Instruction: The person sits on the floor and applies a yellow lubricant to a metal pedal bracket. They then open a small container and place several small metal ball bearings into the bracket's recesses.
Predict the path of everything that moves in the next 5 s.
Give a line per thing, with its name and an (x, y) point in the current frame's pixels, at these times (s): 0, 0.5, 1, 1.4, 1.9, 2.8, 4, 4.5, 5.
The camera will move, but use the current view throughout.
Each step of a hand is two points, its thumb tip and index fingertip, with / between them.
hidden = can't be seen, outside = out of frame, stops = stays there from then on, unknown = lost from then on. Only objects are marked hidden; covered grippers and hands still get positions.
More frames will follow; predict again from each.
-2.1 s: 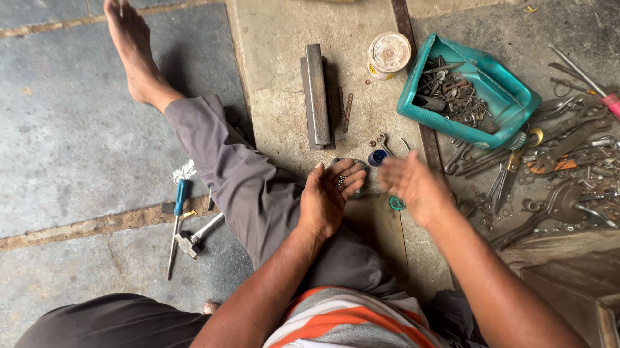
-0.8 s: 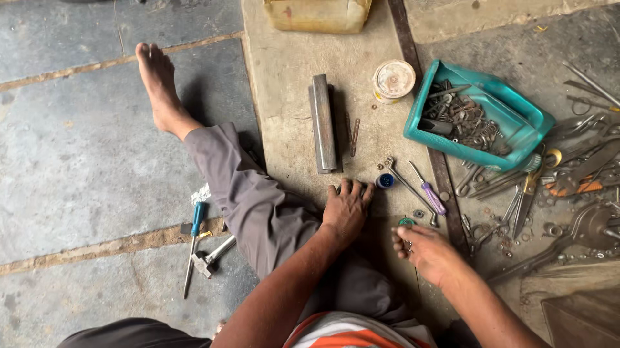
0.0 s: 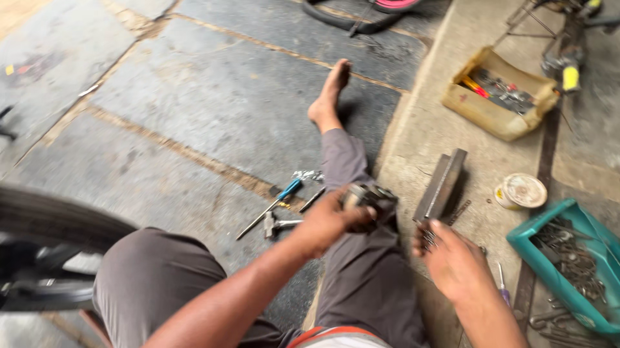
grey bicycle pedal: (369, 203) (233, 188) (262, 213) stops
left hand: (370, 213)/(371, 194) (244, 205)/(242, 183) (265, 226)/(262, 207) (260, 223)/(257, 209) (263, 219)/(259, 205) (269, 216)/(261, 198) (268, 209)/(272, 194) (268, 203)/(272, 193) (267, 203)/(272, 194)
right hand: (437, 225)/(427, 225) (285, 200)/(283, 203) (311, 202)/(307, 201) (308, 210)/(306, 211) (287, 201)/(282, 201) (277, 205)/(275, 202) stops

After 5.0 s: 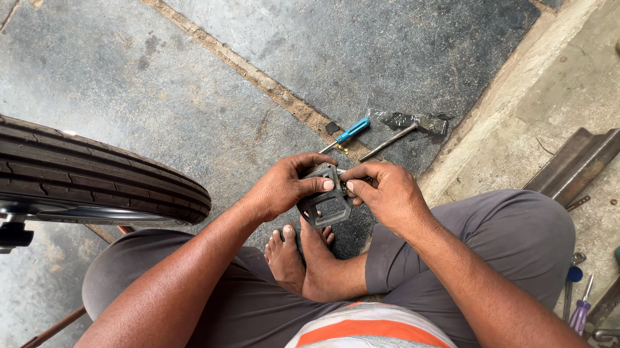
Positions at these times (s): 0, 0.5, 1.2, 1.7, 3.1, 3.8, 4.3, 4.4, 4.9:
left hand: (332, 186)/(335, 164) (330, 181)/(334, 162) (335, 187)/(341, 164) (338, 187)/(344, 166) (337, 181)/(341, 169) (337, 184)/(343, 171) (337, 173)/(342, 179) stops
right hand: (350, 184)/(345, 178) (351, 185)/(348, 178) (352, 187)/(350, 180) (351, 190)/(351, 183) (354, 192)/(350, 182) (354, 195)/(351, 186) (359, 197)/(349, 188) (359, 195)/(351, 187) (353, 194)/(347, 187)

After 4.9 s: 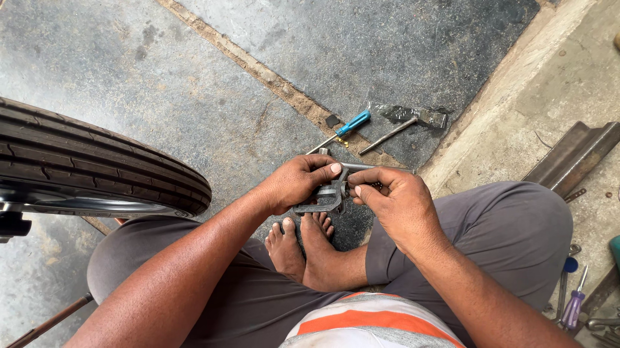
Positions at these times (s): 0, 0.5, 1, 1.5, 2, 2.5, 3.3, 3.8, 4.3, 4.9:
grey bicycle pedal: (320, 191) (319, 194) (319, 199) (319, 204) (318, 205) (317, 207) (318, 210) (326, 199) (337, 173) (337, 173)
bunch of small metal ball bearings: (375, 186) (373, 185) (375, 187) (373, 189) (371, 194) (370, 193) (370, 198) (376, 196) hidden hidden
left hand: (338, 167)/(341, 173) (338, 172)/(343, 178) (340, 179)/(341, 193) (339, 186)/(339, 201) (344, 187)/(346, 197) (346, 187)/(347, 196) (345, 186)/(350, 191) (325, 151)/(343, 189) (333, 159)/(338, 158) (332, 159)/(337, 158)
right hand: (358, 188)/(351, 180) (356, 189)/(350, 180) (360, 190)/(349, 182) (356, 193)/(349, 186) (349, 202)/(345, 191) (351, 203)/(348, 193) (349, 210)/(348, 195) (354, 209)/(351, 188) (379, 182)/(368, 173) (376, 180)/(368, 167)

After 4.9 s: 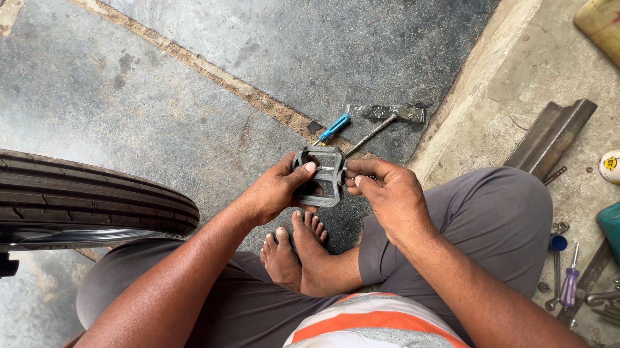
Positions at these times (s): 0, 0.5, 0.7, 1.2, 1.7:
left hand: (311, 163)/(318, 162) (312, 164)/(318, 162) (313, 165)/(320, 165) (315, 166)/(324, 170) (314, 164)/(325, 173)

